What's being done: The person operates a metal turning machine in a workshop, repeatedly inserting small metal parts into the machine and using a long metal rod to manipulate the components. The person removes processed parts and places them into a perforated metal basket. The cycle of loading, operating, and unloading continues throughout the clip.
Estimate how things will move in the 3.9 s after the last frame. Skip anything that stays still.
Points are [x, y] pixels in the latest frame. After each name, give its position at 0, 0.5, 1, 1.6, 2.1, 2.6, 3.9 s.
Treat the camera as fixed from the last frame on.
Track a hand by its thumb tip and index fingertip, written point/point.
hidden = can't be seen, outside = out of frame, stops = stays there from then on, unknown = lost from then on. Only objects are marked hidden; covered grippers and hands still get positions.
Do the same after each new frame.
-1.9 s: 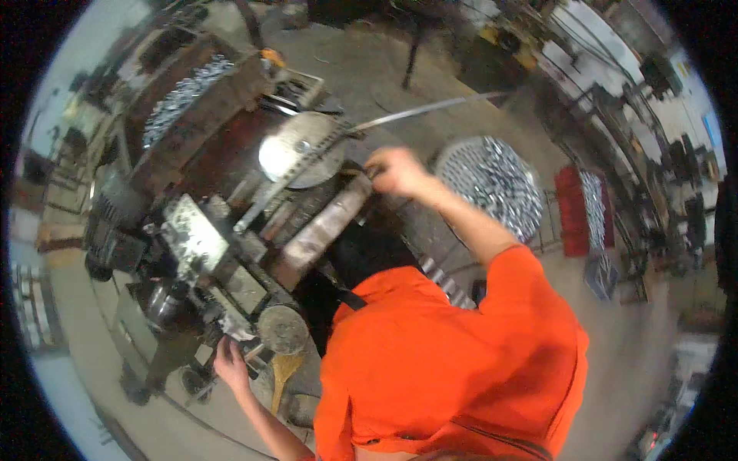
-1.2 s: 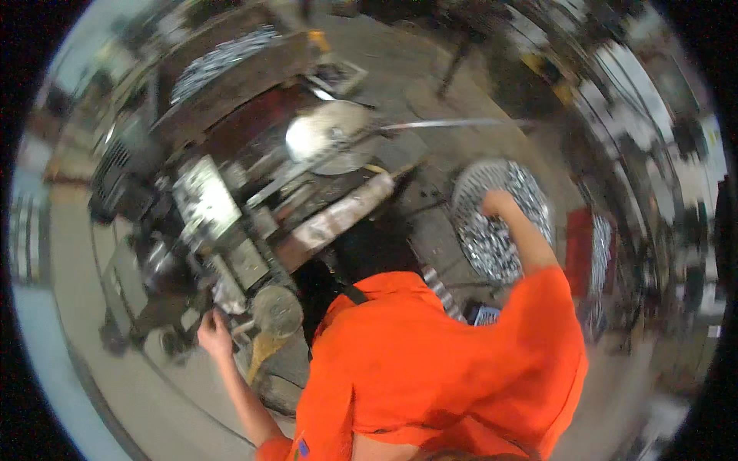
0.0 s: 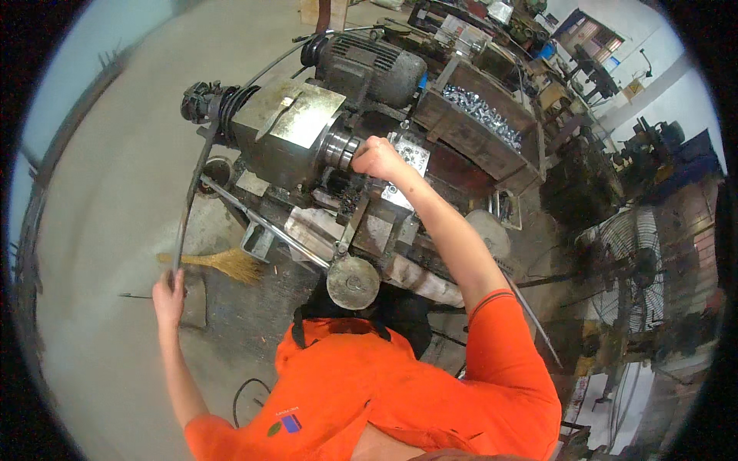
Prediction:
long curved metal clamping lever: [184, 225] [182, 212] [148, 184] [161, 186] stops
metal feed lever on linked disc: [536, 323] [536, 323] [536, 323] [538, 321] [514, 329] [473, 331] [533, 318]
small black switch handle: hidden hidden hidden [238, 227] hidden hidden [249, 242]
left hand: [180, 271]/[175, 281] [179, 268]/[168, 270] [123, 226]/[120, 223] [234, 234]/[233, 229] [221, 188]/[224, 202] [232, 190]/[232, 195] [262, 241]/[251, 247]
right hand: [359, 166]/[358, 162] [360, 141]/[362, 149] [390, 156]/[388, 151] [517, 295]/[519, 289] [510, 342]/[516, 342] [461, 362]/[464, 364] [459, 331]/[464, 322]

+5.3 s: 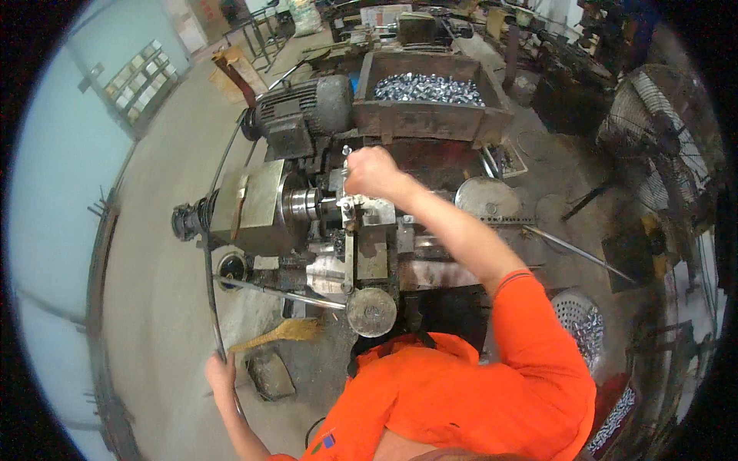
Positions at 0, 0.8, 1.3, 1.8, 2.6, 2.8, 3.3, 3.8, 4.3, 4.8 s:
long curved metal clamping lever: [212, 302] [216, 297] [216, 297] [216, 297] [216, 322] [213, 318] [189, 302] [197, 304] stops
metal feed lever on linked disc: [579, 251] [579, 251] [579, 251] [579, 251] [579, 251] [579, 251] [579, 251] [585, 256] [572, 259] [524, 294]
small shiny metal part: hidden hidden hidden [414, 201] [325, 198] [330, 196] stops
left hand: [231, 354]/[221, 359] [307, 270]/[302, 269] [316, 273]/[312, 271] [265, 280]/[262, 275] [235, 355]/[228, 358] [224, 355]/[219, 359] [193, 322]/[187, 318] [280, 306]/[277, 301] [236, 285]/[242, 290] [251, 274]/[249, 273]
right hand: [353, 186]/[357, 176] [551, 329]/[556, 327] [569, 331]/[575, 328] [428, 226]/[417, 214] [326, 202]/[332, 199] [329, 199]/[338, 194] [367, 189]/[367, 179] [545, 239]/[546, 228] [570, 269]/[577, 265] [525, 323]/[531, 321]

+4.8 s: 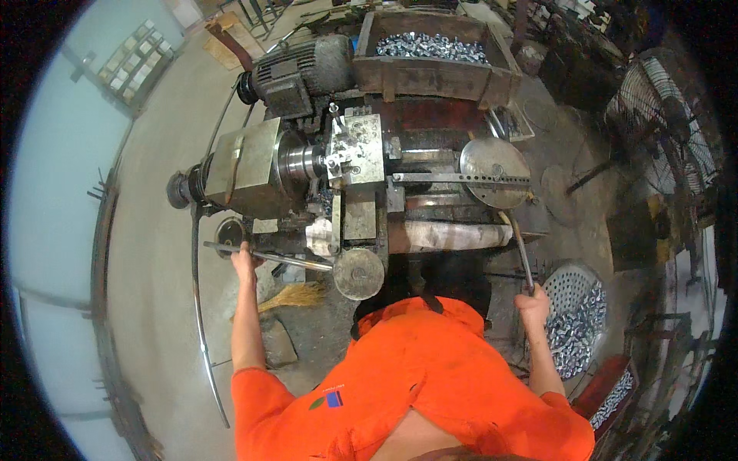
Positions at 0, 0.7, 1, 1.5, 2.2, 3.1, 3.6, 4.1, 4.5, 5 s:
long curved metal clamping lever: [195, 280] [195, 280] [195, 280] [195, 280] [194, 269] [208, 266] [199, 259] [207, 279] [209, 287] [214, 319]
metal feed lever on linked disc: [525, 263] [556, 247] [587, 223] stops
small shiny metal part: hidden hidden hidden hidden hidden hidden [597, 301] [583, 252] [559, 199] [339, 140]
left hand: [246, 241]/[245, 241] [247, 243]/[251, 249] [238, 248]/[248, 251] [304, 268]/[295, 273] [199, 283]/[196, 279] [223, 287]/[221, 286] [211, 283]/[215, 283] [217, 294]/[218, 299] [226, 289]/[226, 294] [238, 336]/[234, 338]
right hand: [524, 294]/[531, 292] [559, 267]/[569, 252] [551, 222]/[568, 201] [503, 266]/[505, 254] [336, 172]/[328, 161] [395, 99]/[388, 68] [590, 299]/[596, 302] [577, 298]/[580, 301] [562, 207]/[558, 202] [369, 157]/[344, 148]

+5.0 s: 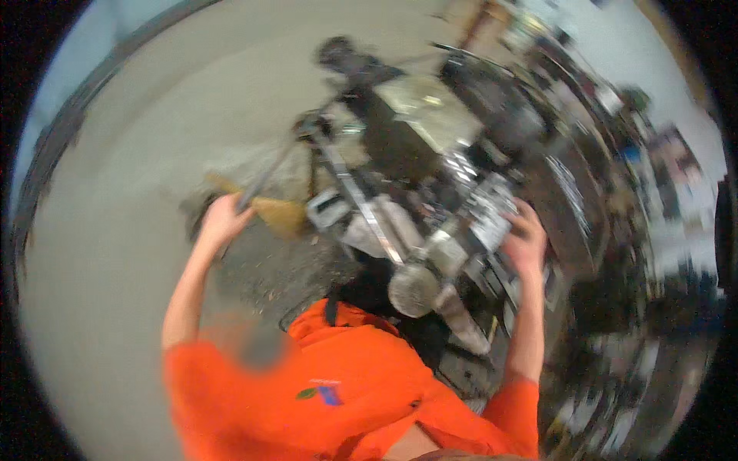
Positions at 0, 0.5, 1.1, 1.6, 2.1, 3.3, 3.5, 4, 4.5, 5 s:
long curved metal clamping lever: [265, 175] [288, 160] [252, 114] [278, 116] stops
metal feed lever on linked disc: [523, 401] [523, 401] [523, 401] [523, 401] [523, 412] [480, 384] [506, 395] [526, 403] stops
small black switch handle: hidden hidden hidden hidden [331, 189] hidden hidden [323, 193] [330, 206] [328, 202]
small shiny metal part: [511, 207] [481, 191] [479, 187] [478, 194] stops
left hand: [257, 208]/[246, 203] [263, 201]/[252, 198] [212, 134]/[211, 130] [297, 168]/[292, 163] [324, 193]/[323, 184] [344, 152]/[336, 162] [346, 154]/[340, 162] [328, 197]/[316, 185] [338, 210]/[326, 210] [327, 211]/[322, 200]
right hand: [511, 239]/[506, 214] [474, 207]/[474, 201] [472, 195]/[477, 196] [512, 275]/[517, 267] [511, 391]/[529, 384] [460, 404]/[465, 408] [498, 403]/[509, 405] [471, 378]/[488, 373] [480, 358]/[486, 352] [507, 341]/[512, 333]

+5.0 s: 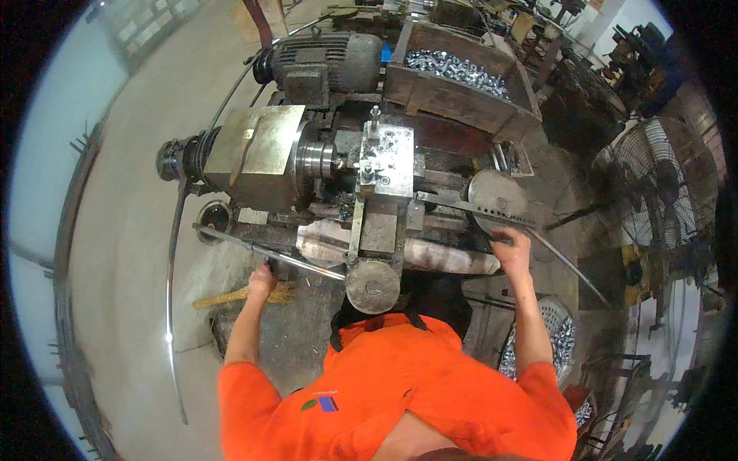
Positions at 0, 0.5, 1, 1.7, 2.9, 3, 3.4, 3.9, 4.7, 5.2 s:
long curved metal clamping lever: [172, 256] [174, 247] [191, 263] [209, 269] [209, 269] [209, 269] [209, 269] [196, 274] [197, 267] [177, 263]
small shiny metal part: hidden hidden hidden hidden hidden [563, 318] [548, 273] [356, 151] [341, 151] [348, 155]
left hand: [276, 273]/[266, 269] [178, 269]/[172, 263] [210, 308]/[201, 317] [152, 299]/[145, 262] [344, 316]/[350, 299] [346, 314]/[353, 298] [249, 314]/[250, 291] [206, 320]/[200, 316] [216, 320]/[198, 314] [174, 318]/[169, 318]
right hand: [497, 242]/[496, 231] [351, 179]/[349, 167] [347, 173]/[349, 166] [449, 216]/[448, 195] [556, 319]/[564, 319] [554, 317]/[561, 316] [555, 289]/[545, 281] [375, 180]/[363, 171] [341, 160]/[341, 158] [341, 164]/[346, 161]

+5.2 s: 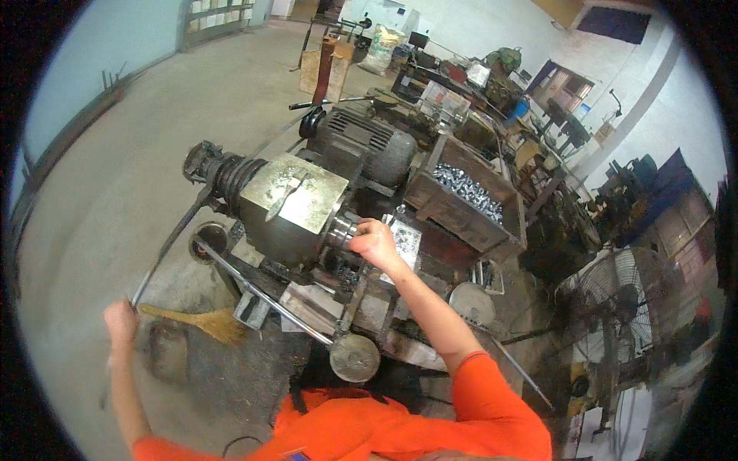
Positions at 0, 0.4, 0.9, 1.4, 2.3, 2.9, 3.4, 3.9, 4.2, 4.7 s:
long curved metal clamping lever: [159, 259] [141, 251] [158, 252] [158, 252] [158, 252] [158, 252] [158, 252] [158, 252] [163, 246] [175, 263]
metal feed lever on linked disc: [524, 373] [524, 373] [525, 372] [511, 375] [466, 386] [523, 371] stops
sliding steel tool carriage: [401, 245] [401, 245] [401, 245] [385, 250] [409, 254] [399, 252] [408, 252] stops
small shiny metal part: [356, 235] [370, 244] [350, 239] stops
left hand: [133, 308]/[128, 306] [127, 274]/[123, 264] [231, 309]/[227, 294] [214, 262]/[212, 267] [226, 259]/[224, 262] [213, 259]/[216, 266] [249, 305]/[235, 309] [236, 313]/[226, 307] [159, 264]/[157, 256] [174, 319]/[159, 317]
right hand: [355, 242]/[359, 240] [369, 257]/[370, 249] [476, 350]/[477, 343] [506, 381]/[513, 379] [455, 412]/[459, 411] [493, 366]/[513, 353] [451, 388]/[455, 380] [454, 318]/[456, 305] [360, 257]/[359, 246] [360, 252]/[365, 246]

